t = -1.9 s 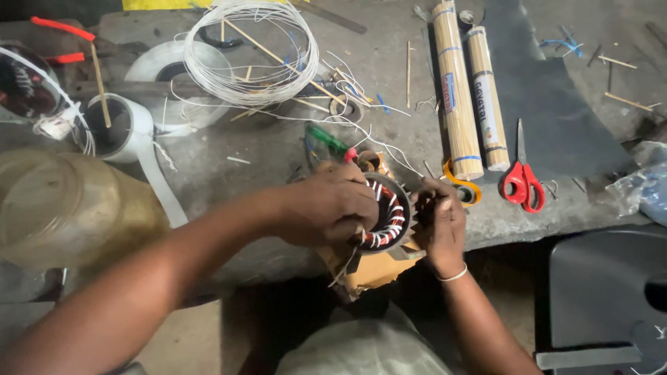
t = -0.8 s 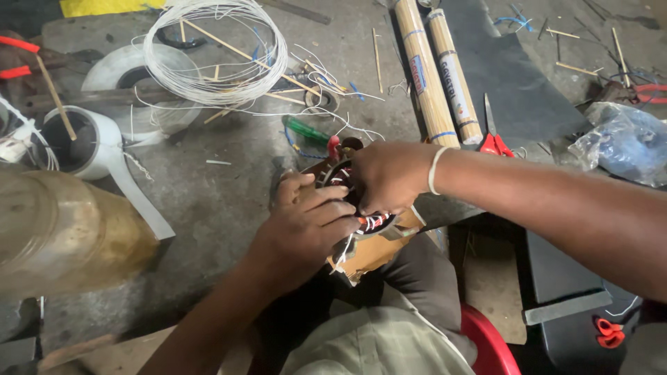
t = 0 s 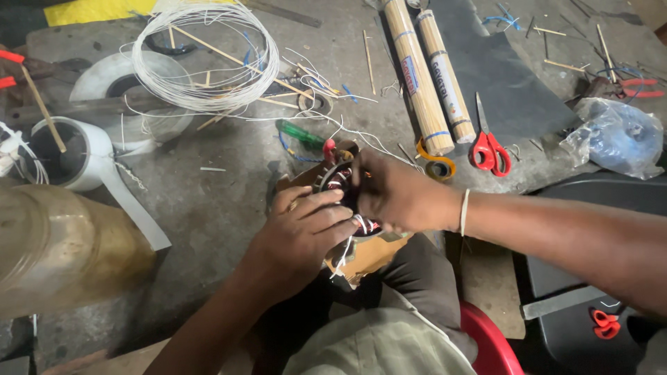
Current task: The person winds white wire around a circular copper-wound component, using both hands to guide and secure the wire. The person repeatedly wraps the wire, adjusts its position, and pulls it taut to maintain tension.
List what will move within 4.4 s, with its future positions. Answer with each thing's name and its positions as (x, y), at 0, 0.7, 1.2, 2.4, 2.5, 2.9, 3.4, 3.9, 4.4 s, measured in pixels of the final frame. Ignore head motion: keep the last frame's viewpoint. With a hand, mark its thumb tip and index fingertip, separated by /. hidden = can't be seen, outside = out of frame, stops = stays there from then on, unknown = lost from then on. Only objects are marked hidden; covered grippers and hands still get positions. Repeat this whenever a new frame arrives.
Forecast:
short white binding wire: (346, 248) (345, 247) (348, 237) (347, 214) (346, 212) (346, 203) (348, 208) (341, 203) (334, 245)
left hand: (342, 245)/(354, 226) (336, 239)/(352, 225) (349, 250)/(352, 227) (357, 242)/(353, 217) (358, 241)/(353, 220) (359, 241)/(355, 214) (357, 244)/(353, 218) (349, 243)/(348, 223) (351, 231)/(354, 146)
right hand: (359, 207)/(354, 187) (361, 215)/(350, 192) (366, 219)/(352, 200) (351, 212)/(345, 208) (356, 214)/(354, 210) (355, 202)/(346, 198) (366, 213)/(374, 199) (350, 202)/(349, 193) (349, 203)/(350, 195)

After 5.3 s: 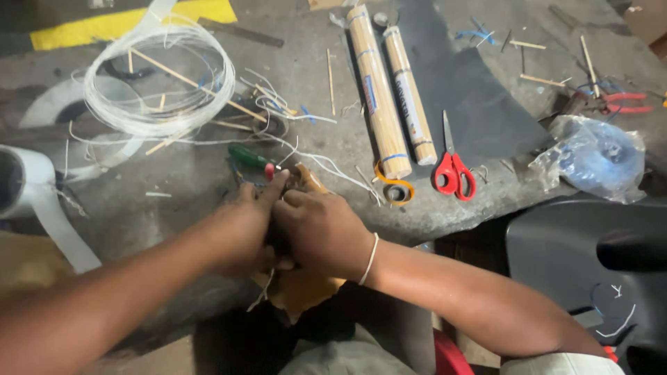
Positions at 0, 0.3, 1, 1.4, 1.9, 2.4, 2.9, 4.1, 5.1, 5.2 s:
short white binding wire: (266, 286) (266, 289) (303, 248) (305, 259) (303, 275) (316, 267) (310, 269) (313, 261) (299, 234) (292, 236)
left hand: (278, 267)/(285, 167) (281, 267)/(279, 173) (296, 271)/(289, 241) (294, 274)/(288, 247) (287, 274)/(289, 255) (287, 276)/(294, 255) (287, 275)/(290, 256) (290, 274)/(294, 263) (294, 273)/(288, 246) (297, 273)/(294, 248)
right hand: (280, 238)/(279, 213) (284, 246)/(283, 219) (302, 237)/(307, 231) (316, 272)/(317, 265) (324, 284)/(311, 275) (303, 251)/(313, 248) (321, 258)/(325, 241) (312, 261)/(329, 246) (316, 224)/(321, 218) (307, 223)/(296, 209)

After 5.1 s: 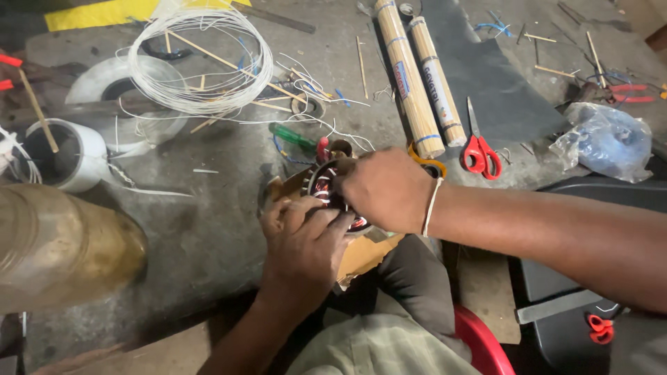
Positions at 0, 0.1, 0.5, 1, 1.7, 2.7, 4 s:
short white binding wire: (345, 208) (343, 208) (339, 204) (339, 203) (333, 200) (317, 250) (370, 216)
left hand: (353, 240)/(348, 214) (356, 239)/(352, 216) (352, 239)/(358, 218) (351, 239)/(354, 216) (350, 221)/(318, 133) (348, 234)/(309, 168) (361, 239)/(352, 209)
right hand: (362, 198)/(365, 193) (357, 196)/(345, 183) (349, 196)/(345, 185) (349, 197)/(349, 192) (342, 193)/(336, 182) (343, 199)/(331, 180) (375, 223)/(379, 220)

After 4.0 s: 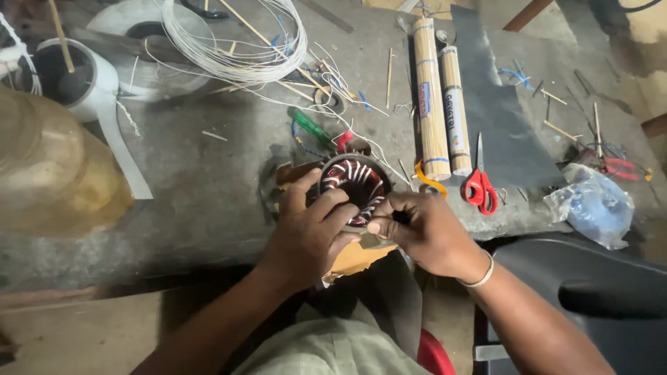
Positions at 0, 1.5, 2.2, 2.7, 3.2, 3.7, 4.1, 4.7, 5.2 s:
short white binding wire: (370, 220) hidden (368, 229) (375, 242) (354, 203) (353, 194) (347, 188) (350, 187) (354, 187)
left hand: (356, 240)/(355, 208) (383, 223)/(388, 207) (352, 240)/(344, 229) (351, 243)/(357, 224) (348, 242)/(348, 225) (352, 241)/(348, 222) (354, 236)/(354, 217) (349, 234)/(339, 144) (346, 237)/(340, 146)
right hand: (374, 228)/(378, 226) (338, 244)/(330, 225) (365, 211)/(368, 207) (354, 229)/(356, 206) (360, 187)/(359, 168) (351, 205)/(364, 189) (340, 199)/(354, 186) (337, 197)/(352, 187) (342, 201)/(348, 190)

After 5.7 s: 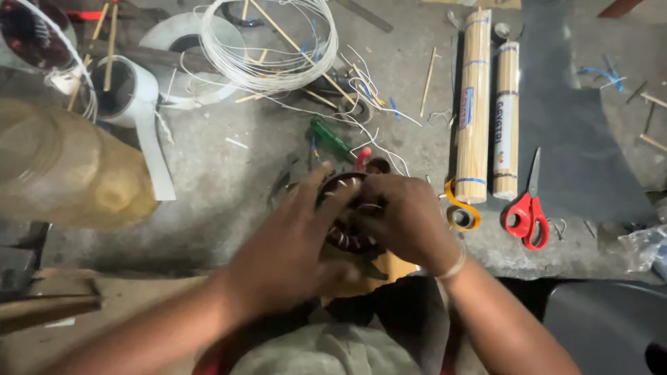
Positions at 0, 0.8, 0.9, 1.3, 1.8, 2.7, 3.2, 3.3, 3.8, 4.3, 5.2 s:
short white binding wire: (365, 207) (355, 250) (364, 250) (356, 262) (365, 266) (370, 261) (352, 251) (353, 250) (361, 245) (354, 249) (332, 220)
left hand: (369, 273)/(363, 172) (357, 261)/(354, 228) (354, 261)/(351, 233) (350, 258)/(349, 235) (354, 261)/(350, 241) (348, 259)/(342, 249) (345, 255)/(344, 241) (345, 256)/(344, 238) (344, 254)/(341, 241) (344, 254)/(341, 241) (343, 248)/(348, 239)
right hand: (351, 215)/(362, 203) (372, 256)/(376, 263) (378, 263)/(382, 269) (360, 288)/(368, 285) (369, 295)/(377, 290) (349, 245)/(357, 222) (354, 254)/(361, 228) (354, 254)/(359, 230) (373, 230)/(367, 212) (352, 232)/(357, 220) (347, 215)/(359, 192)

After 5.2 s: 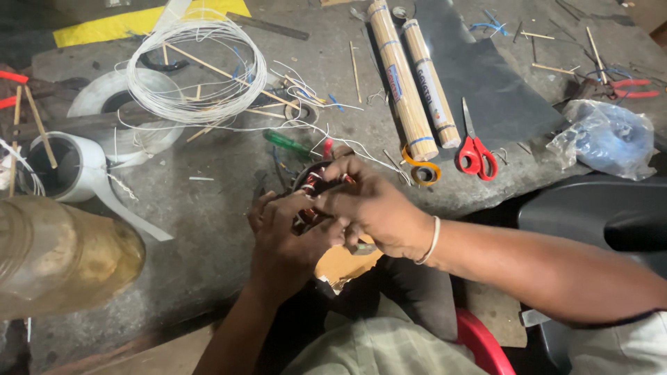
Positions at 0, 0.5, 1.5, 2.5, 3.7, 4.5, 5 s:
short white binding wire: (319, 213) (338, 212) (331, 190) (340, 182) (352, 247) (359, 242) (356, 231)
left hand: (337, 235)/(338, 225) (336, 235)/(336, 228) (324, 248)/(328, 221) (339, 224)/(321, 153) (332, 233)/(338, 222) (334, 234)/(336, 227) (337, 234)/(338, 220)
right hand: (331, 203)/(333, 179) (343, 210)/(342, 189) (317, 205)/(341, 190) (323, 196)/(347, 185) (373, 285)/(366, 262) (350, 224)/(363, 212) (365, 212)/(363, 203)

